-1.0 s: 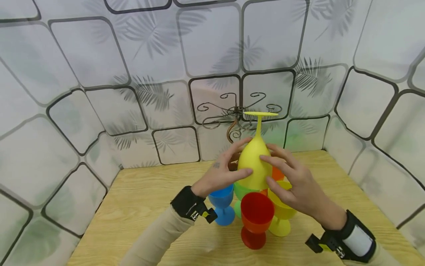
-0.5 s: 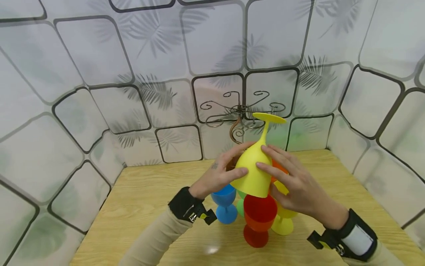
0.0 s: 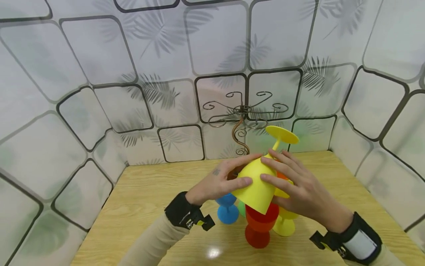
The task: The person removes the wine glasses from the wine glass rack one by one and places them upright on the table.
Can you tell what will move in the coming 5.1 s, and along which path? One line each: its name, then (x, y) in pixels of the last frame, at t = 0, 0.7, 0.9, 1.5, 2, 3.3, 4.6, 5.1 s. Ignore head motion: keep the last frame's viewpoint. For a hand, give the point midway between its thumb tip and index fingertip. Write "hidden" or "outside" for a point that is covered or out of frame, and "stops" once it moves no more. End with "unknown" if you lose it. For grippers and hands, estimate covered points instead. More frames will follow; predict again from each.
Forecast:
yellow plastic wine glass: (260, 177) (261, 178) (269, 179) (269, 172) (255, 188) (235, 209) (233, 219) (233, 219)
left hand: (258, 166) (250, 165) (252, 164) (252, 165) (241, 171) (235, 200) (234, 210) (235, 209)
right hand: (263, 186) (271, 179) (275, 177) (272, 177) (265, 179) (238, 204) (236, 214) (236, 215)

